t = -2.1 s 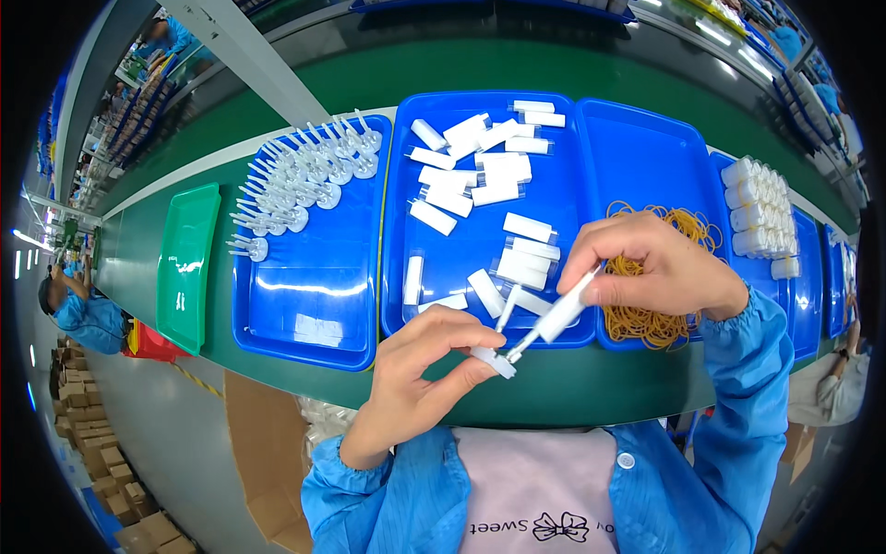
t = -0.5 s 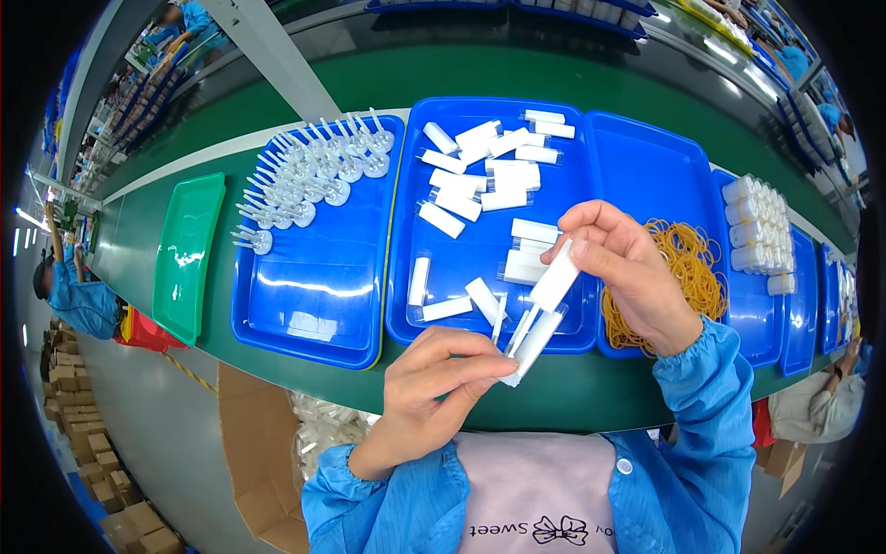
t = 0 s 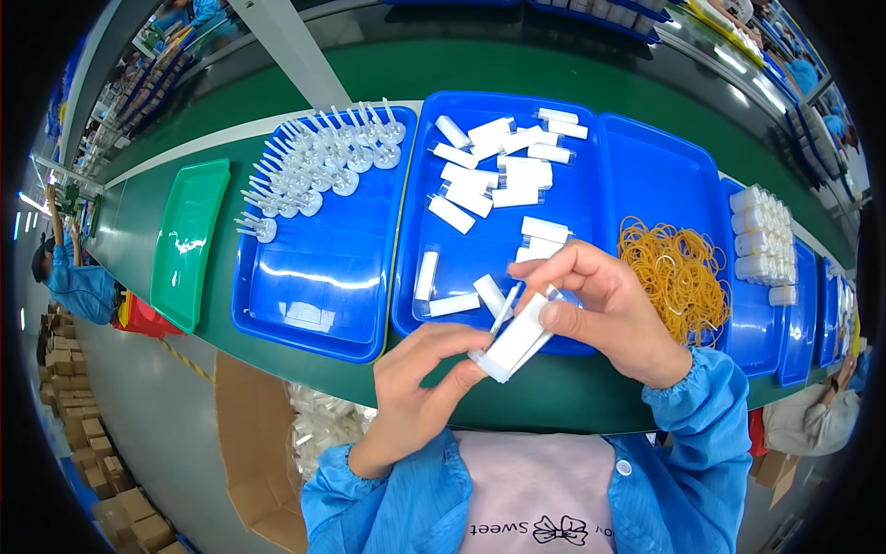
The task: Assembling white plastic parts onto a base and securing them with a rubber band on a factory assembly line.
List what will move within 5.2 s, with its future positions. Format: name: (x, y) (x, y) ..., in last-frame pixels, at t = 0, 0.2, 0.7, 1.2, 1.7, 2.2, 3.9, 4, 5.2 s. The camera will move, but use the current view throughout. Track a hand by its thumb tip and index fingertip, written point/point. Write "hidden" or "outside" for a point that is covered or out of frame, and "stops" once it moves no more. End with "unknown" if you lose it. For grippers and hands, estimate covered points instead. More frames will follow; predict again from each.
white pronged plastic base: (489, 366) (427, 333) (415, 340) (483, 381) (475, 422) (447, 386) (490, 382) (490, 382) (507, 385)
white plastic part with clear sleeve: (533, 349) (465, 288) (423, 287) (484, 332) (465, 371) hidden (479, 328) (478, 328) hidden
white plastic part with clear sleeve: (519, 332) (446, 286) (440, 299) (508, 345) (501, 397) (471, 335) hidden hidden hidden
white plastic part with clear sleeve: (491, 296) (491, 296) (500, 267) (537, 293) (513, 356) (488, 359) (522, 341) (522, 341) hidden
white plastic part with clear sleeve: (453, 305) (453, 305) (453, 305) (453, 305) (453, 305) (453, 305) (510, 286) (509, 287) hidden
left hand: (482, 357)/(478, 331) (428, 337)/(420, 315) (411, 342)/(409, 324) (473, 380)/(484, 369) (470, 416)/(465, 380) (446, 379)/(434, 350) (473, 391)/(495, 378) (473, 391)/(495, 378) (528, 420)/(550, 332)
right hand: (541, 311)/(526, 282) (509, 306)/(504, 262) (522, 273)/(514, 262) (545, 285)/(535, 283) (521, 349)/(510, 340) (500, 355)/(481, 333) (515, 245)/(495, 231) (516, 246)/(499, 237) (678, 261)/(683, 251)

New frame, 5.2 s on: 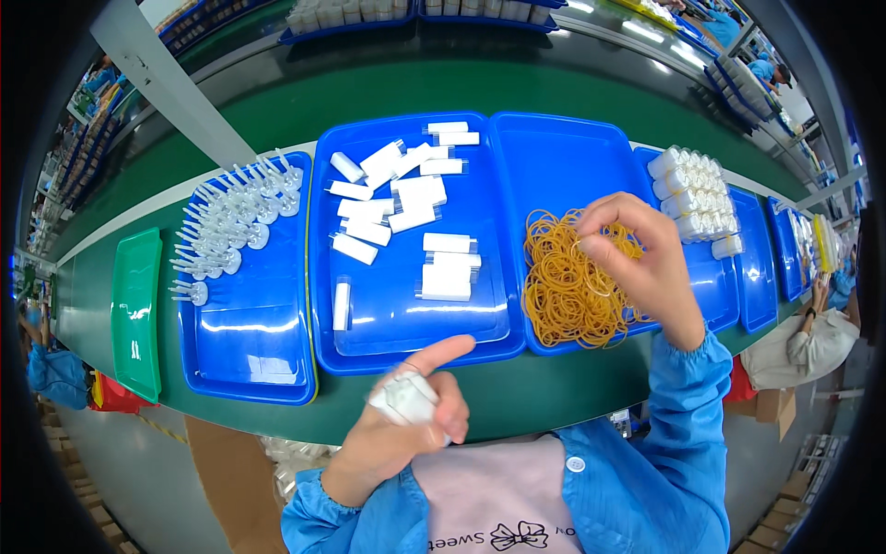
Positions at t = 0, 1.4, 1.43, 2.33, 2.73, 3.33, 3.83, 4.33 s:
white pronged plastic base: (410, 406) (386, 338) (386, 338) (631, 290) (717, 253) stops
white pronged plastic base: (230, 259) hidden hidden hidden hidden hidden hidden (197, 326)
yellow rubber band: (584, 245) (476, 393) (480, 387) (661, 300) (729, 251) (727, 249) hidden hidden
left hand: (446, 435)/(463, 345) (369, 316)/(399, 321) (365, 327)/(397, 328) (399, 360)/(382, 274) (255, 347)/(291, 286) (262, 334)/(277, 299) (244, 263)/(228, 241) (199, 326)/(191, 313)
right hand: (587, 247)/(590, 235) (510, 445)/(498, 418) (533, 433)/(513, 408) (649, 322)/(663, 295) (725, 255)/(741, 246) (727, 248)/(741, 237) (536, 251)/(528, 227) (472, 251)/(464, 240)

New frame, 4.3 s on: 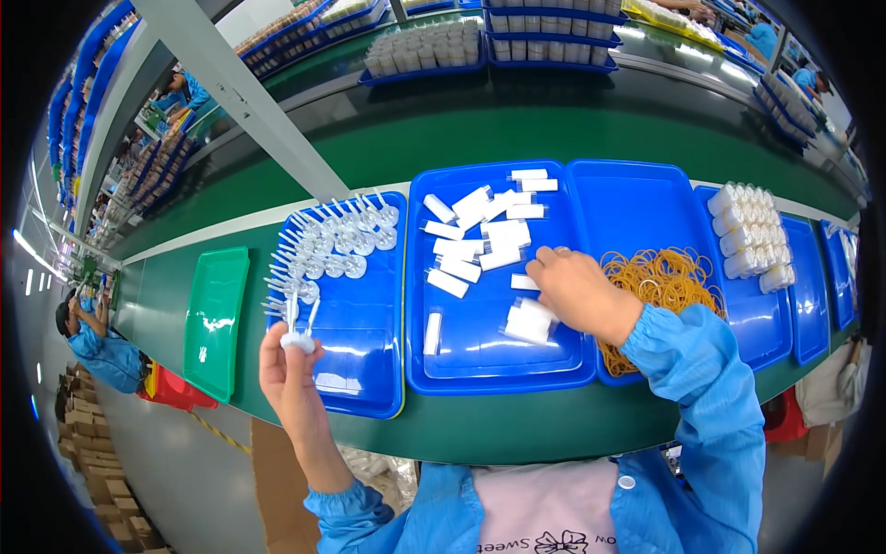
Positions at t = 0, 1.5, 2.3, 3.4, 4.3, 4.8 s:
white pronged plastic base: (296, 341) (501, 418) (452, 392) (507, 406) (504, 416) (442, 365)
white plastic part with clear sleeve: (526, 281) (552, 369) (471, 362) (527, 380) (535, 390) hidden
white plastic part with clear sleeve: (536, 309) (536, 309) (549, 313) (539, 323) (522, 386) (454, 332)
white plastic part with clear sleeve: (529, 320) (529, 320) (529, 320) (529, 320) (523, 331) (520, 337)
left hand: (295, 341)/(287, 329) (503, 423)/(501, 404) (456, 397)/(447, 377) (501, 411)/(513, 395) (504, 409)/(481, 379) (436, 368)/(431, 351)
right hand: (549, 289)/(542, 279) (560, 367)/(547, 361) (549, 318)/(545, 304) (544, 294)/(531, 286) (526, 351)/(516, 343) (537, 344)/(524, 327)

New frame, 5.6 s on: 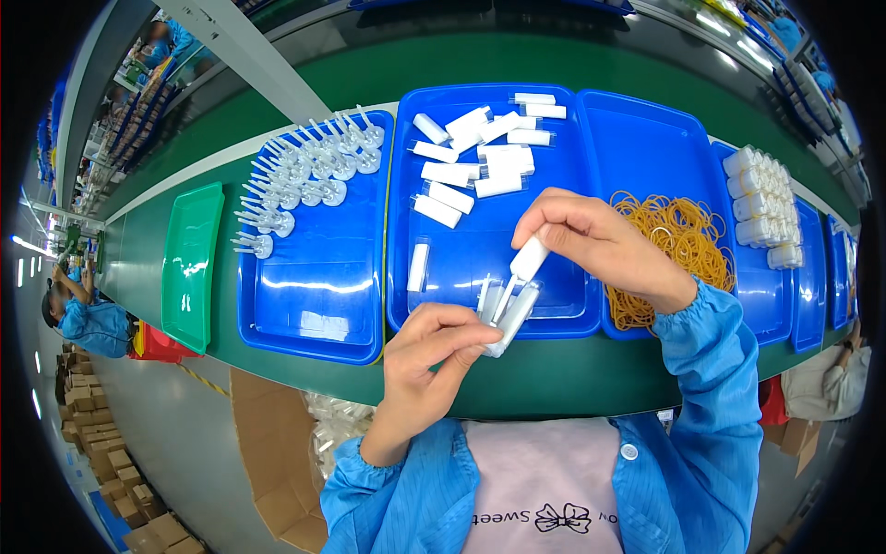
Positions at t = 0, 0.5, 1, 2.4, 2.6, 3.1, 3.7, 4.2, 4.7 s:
white pronged plastic base: (489, 343) (487, 352) (405, 301) (495, 356) (495, 362) (480, 376) (495, 350) (567, 310) (484, 271)
white plastic part with clear sleeve: (530, 258) (516, 311) (407, 253) (524, 327) hidden hidden hidden hidden hidden
white plastic part with clear sleeve: hidden hidden (495, 299) (510, 296) (506, 314) hidden hidden hidden hidden
yellow rubber band: hidden hidden hidden hidden hidden hidden (683, 201) (646, 230) (590, 269)
left hand: (482, 342)/(491, 331) (486, 350)/(465, 314) (402, 310)/(391, 291) (480, 375)/(500, 356) (481, 366)/(462, 331) (497, 393)/(523, 335) (552, 376)/(520, 267) (580, 307)/(573, 289) (496, 298)/(495, 244)
right hand: (542, 238)/(523, 246) (520, 293)/(501, 273) (502, 300)/(490, 266) (524, 278)/(496, 252) (519, 307)/(495, 274) (646, 222)/(643, 199) (687, 193)/(687, 195) (622, 271)/(617, 265) (599, 356)/(612, 336)

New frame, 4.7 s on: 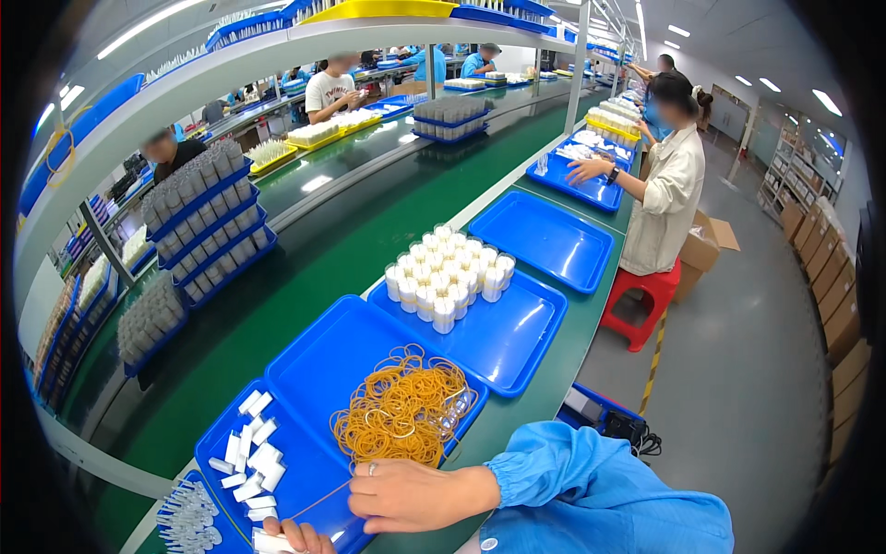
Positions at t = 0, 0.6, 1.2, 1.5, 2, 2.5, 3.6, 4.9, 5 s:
white pronged plastic base: (269, 544) (334, 545) (445, 357) (490, 303) (479, 301) (466, 321) stops
yellow rubber band: (321, 500) (393, 426) (462, 347) (497, 288) (486, 285) hidden hidden hidden hidden
white plastic part with clear sleeve: (261, 514) (261, 514) (261, 514) (261, 514) (261, 514) (256, 517) outside stops
left hand: (292, 549)/(277, 523) (349, 544)/(283, 520) outside/(257, 545) outside outside outside outside outside outside
right hand: (369, 535)/(368, 519) outside/(314, 528) (473, 360)/(468, 332) (496, 300)/(498, 277) (484, 289)/(485, 265) (304, 522)/(265, 515) (298, 515)/(283, 516) (270, 541)/(269, 536) (271, 545)/(270, 540)

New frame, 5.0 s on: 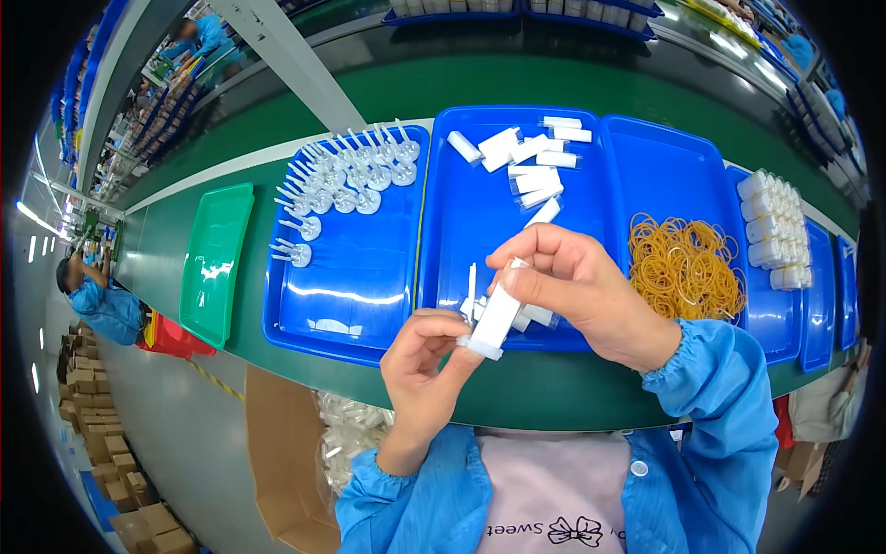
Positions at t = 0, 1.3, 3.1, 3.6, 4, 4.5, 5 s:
white pronged plastic base: (480, 346) (439, 324) (425, 313) (484, 350) (503, 359) (492, 357) (401, 318)
white plastic part with clear sleeve: (500, 309) (467, 283) (452, 277) (503, 313) (510, 318) hidden hidden
white plastic part with clear sleeve: hidden hidden (436, 270) (518, 320) (537, 332) (532, 340) (431, 286)
white plastic part with clear sleeve: (539, 313) (539, 313) (539, 311) (555, 243) (546, 272) (514, 326) (412, 276)
white plastic part with clear sleeve: (519, 320) (519, 320) (519, 320) (519, 320) (519, 320) (519, 320) (497, 311)
left hand: (475, 345)/(462, 326) (432, 326)/(426, 307) (423, 316)/(413, 297) (478, 348)/(483, 331) (495, 359)/(507, 345) (480, 344)/(465, 321) (392, 321)/(384, 301)
right hand: (509, 278)/(493, 266) (532, 262)/(518, 251) (547, 311)/(551, 288) (569, 220)/(547, 232) (555, 240)/(539, 256) (525, 299)/(513, 300) (508, 314)/(481, 289)

